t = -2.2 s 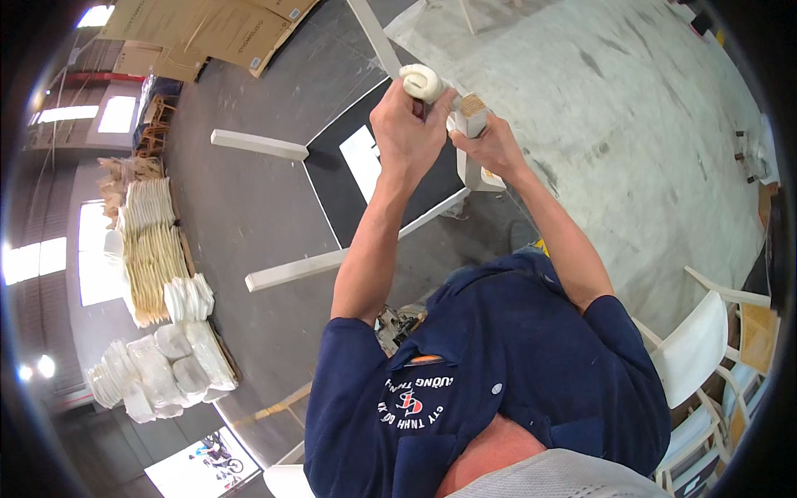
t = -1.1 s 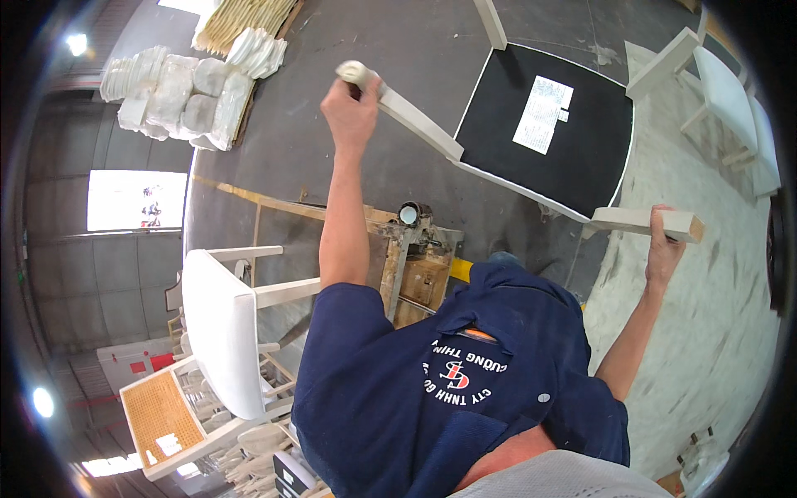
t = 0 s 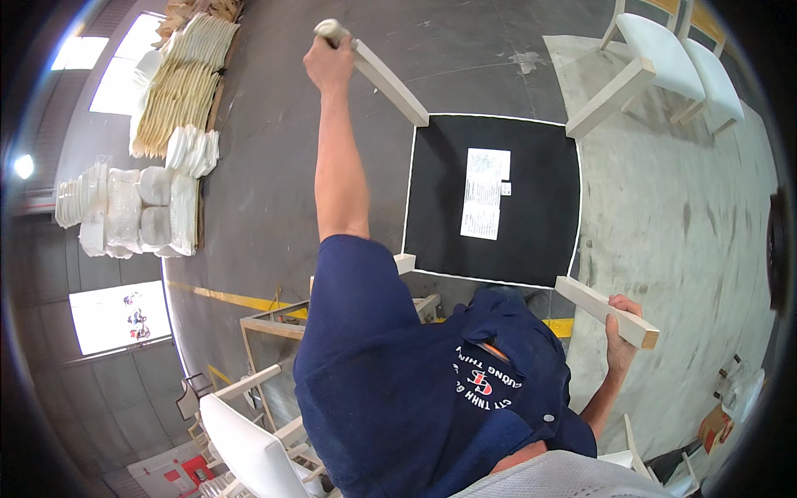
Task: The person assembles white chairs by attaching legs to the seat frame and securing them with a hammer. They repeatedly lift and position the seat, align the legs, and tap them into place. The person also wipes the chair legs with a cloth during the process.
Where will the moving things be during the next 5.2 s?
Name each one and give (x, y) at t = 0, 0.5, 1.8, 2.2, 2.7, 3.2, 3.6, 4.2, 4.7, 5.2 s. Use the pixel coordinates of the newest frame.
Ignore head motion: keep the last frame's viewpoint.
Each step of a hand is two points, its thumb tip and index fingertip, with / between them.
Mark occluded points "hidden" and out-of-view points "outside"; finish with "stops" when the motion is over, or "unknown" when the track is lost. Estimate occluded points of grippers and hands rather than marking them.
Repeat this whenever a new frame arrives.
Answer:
rolled white cloth: (330, 31) outside (533, 271) (434, 375) (390, 317) (386, 325) stops
left hand: (351, 37)/(333, 39) outside (544, 248)/(532, 243) (430, 375)/(427, 368) (382, 317)/(383, 316) (434, 327)/(431, 317) (607, 209)/(601, 188) (625, 66)/(621, 40) (625, 68)/(616, 43) (517, 308)/(516, 309)
right hand: (610, 319)/(618, 306) (605, 321)/(615, 308) (571, 323)/(586, 296) (612, 361)/(618, 347) (574, 385)/(580, 375) (579, 392)/(584, 384) (625, 364)/(627, 356) (659, 326)/(658, 321) (673, 237)/(670, 227) (652, 216)/(644, 208)

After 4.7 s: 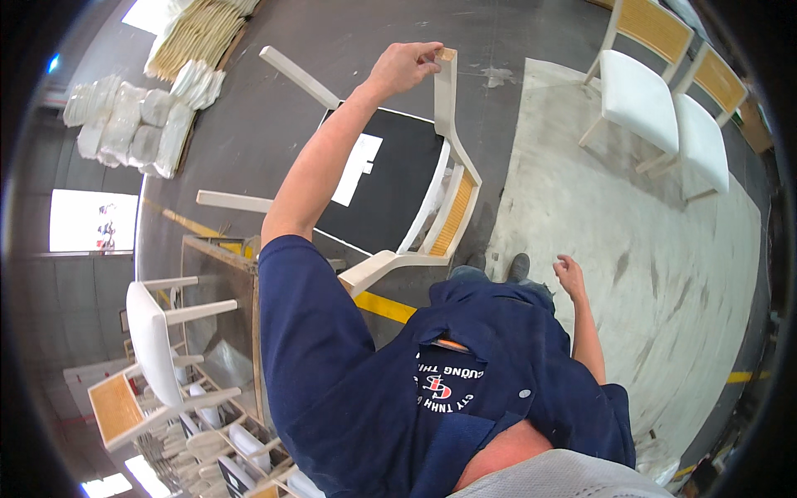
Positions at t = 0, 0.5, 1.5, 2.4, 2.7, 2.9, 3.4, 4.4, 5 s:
white chair with cane back: (380, 181) (380, 181) (380, 181) (375, 178) (374, 180) (364, 188) (367, 197) (370, 198) (390, 188)
metal hammer: (289, 332) (289, 332) (328, 337) (343, 88) (374, 66) (378, 57) (405, 44) (399, 54) (394, 90)
left hand: (437, 70)/(438, 47) (313, 258)/(319, 262) (330, 333)/(333, 334) (345, 106)/(340, 95) (386, 68)/(375, 64) (396, 55)/(388, 37) (414, 50)/(428, 13) (408, 50)/(413, 23) (399, 97)/(389, 56)
right hand: (556, 266)/(559, 257) (523, 234)/(520, 226) (528, 262)/(535, 251) (435, 78)/(436, 56) (431, 94)/(430, 59) (424, 98)/(418, 72) (423, 99)/(420, 83) (420, 98)/(420, 82) (435, 86)/(439, 60)

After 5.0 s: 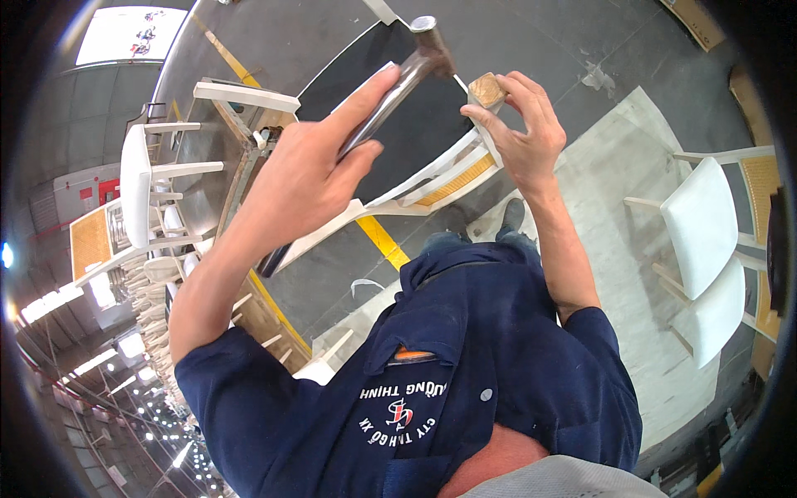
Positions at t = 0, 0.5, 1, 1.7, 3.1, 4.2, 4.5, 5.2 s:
white chair with cane back: (398, 137) (419, 130) (408, 136) (400, 140) (370, 124) (348, 120) (359, 96) (360, 81)
metal hammer: (370, 124) (390, 84) (402, 65) (465, 81) (431, 160) (398, 130) (405, 110) (415, 109)
left hand: (362, 148)/(388, 70) (398, 97)/(408, 31) (409, 71)/(453, 16) (412, 93)/(485, 54) (440, 192)/(421, 131) (398, 145)/(398, 78) (394, 126)/(421, 57) (388, 122)/(422, 74)
right hand: (468, 107)/(496, 79) (470, 105)/(500, 84) (473, 109)/(499, 86) (453, 111)/(474, 81) (504, 110)/(481, 75) (497, 117)/(486, 71) (467, 109)/(481, 88) (474, 104)/(481, 87)

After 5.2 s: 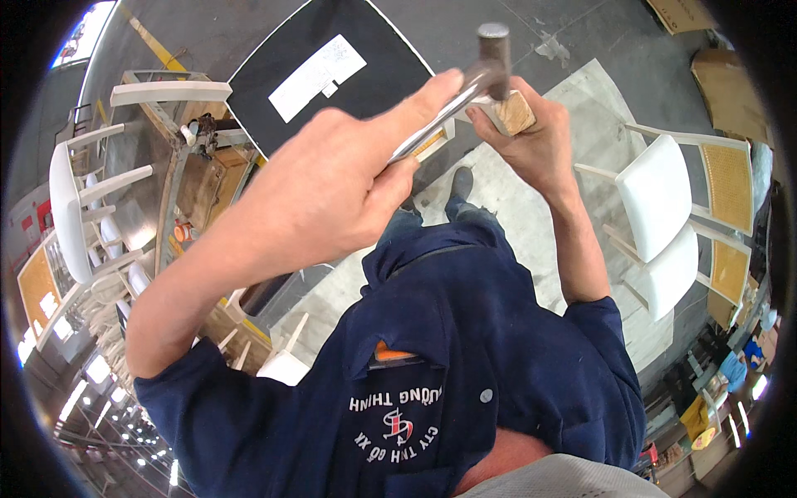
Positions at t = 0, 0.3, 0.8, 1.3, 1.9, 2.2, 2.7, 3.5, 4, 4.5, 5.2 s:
white chair with cane back: (334, 85) (324, 97) (351, 114) (313, 110) (313, 60) (320, 82) (333, 91) (333, 91) (333, 91) (333, 91) (366, 102)
metal hammer: (421, 137) (342, 203) (247, 226) (365, 465) (530, 431) (459, 391) (332, 349) (255, 289) hidden hidden hidden
left hand: (386, 156)/(428, 82) (377, 172)/(426, 78) (312, 168)/(297, 35) (391, 207)/(427, 105) (433, 192)/(493, 94) (406, 194)/(446, 100) (366, 320)/(359, 297) (271, 266)/(272, 267) (215, 197)/(216, 200) (248, 227)/(250, 198) (465, 211)/(473, 191)
right hand: (473, 113)/(482, 92) (481, 119)/(486, 99) (482, 140)/(478, 79) (505, 137)/(510, 83) (493, 142)/(501, 86) (488, 125)/(488, 73) (543, 91)/(536, 64) (386, 224)/(393, 223) (374, 303)/(381, 305) (313, 317)/(316, 317) (428, 231)/(411, 215)

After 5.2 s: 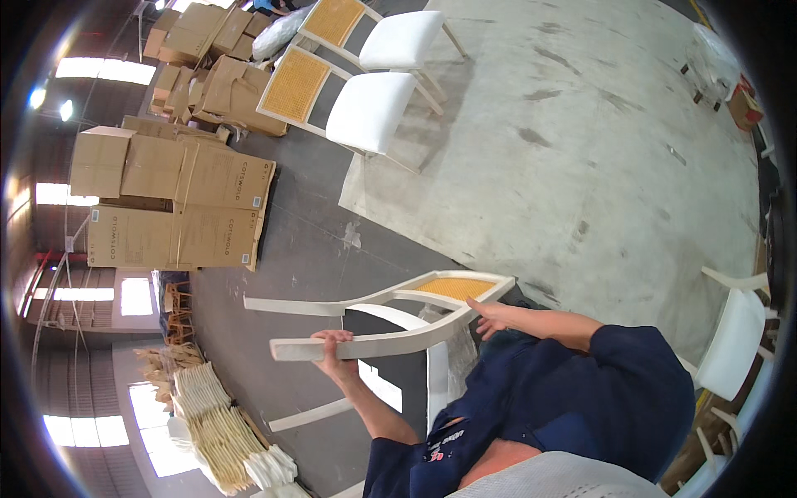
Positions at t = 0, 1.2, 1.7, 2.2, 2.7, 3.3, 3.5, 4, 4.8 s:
white chair with cane back: (392, 367) (390, 3) (391, 4) (393, 5) hidden hidden hidden hidden hidden
left hand: (331, 338)/(326, 336) outside (406, 4)/(404, 3) (407, 41)/(403, 40) (569, 76)/(566, 80) (657, 296)/(657, 286) (647, 397)/(647, 399) outside outside
right hand: (465, 302)/(474, 313) (456, 22)/(446, 25) (406, 28)/(405, 27) (493, 55)/(499, 64) (570, 245)/(566, 245) (520, 322)/(518, 318) (508, 343)/(509, 337) outside outside

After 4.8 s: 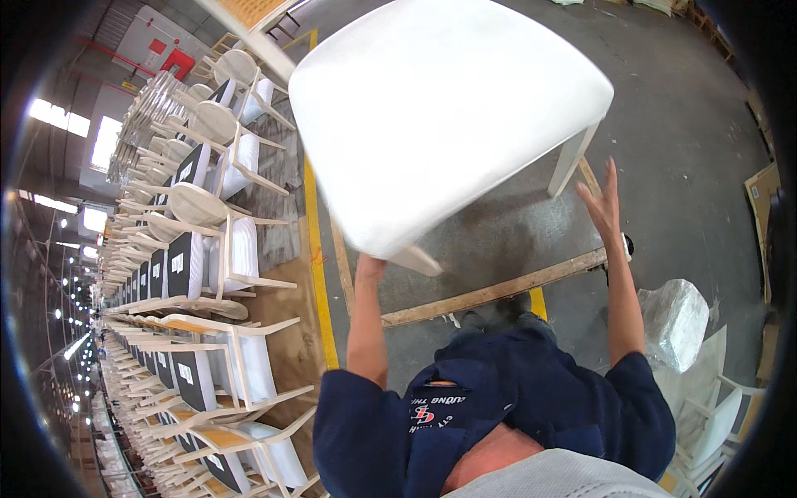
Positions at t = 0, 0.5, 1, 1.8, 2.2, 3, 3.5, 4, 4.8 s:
white chair with cane back: (436, 112) (445, 98) (448, 95) (402, 147) (367, 146) (354, 136) (349, 99) (340, 107) (342, 97)
left hand: (343, 220)/(352, 207) (382, 211)/(362, 205) (376, 211)/(353, 204) (364, 211)/(346, 206) (367, 224)/(350, 219) (366, 210)/(351, 206) (388, 168)/(388, 171) (401, 158)/(399, 163) (406, 157)/(395, 163)
right hand: (575, 184)/(602, 158) (563, 150)/(570, 137) (563, 138)/(571, 126) (563, 133)/(569, 114) (583, 311)/(588, 307) (541, 180)/(554, 180) (519, 126)/(526, 121) (515, 117)/(519, 111) (514, 111)/(516, 105)

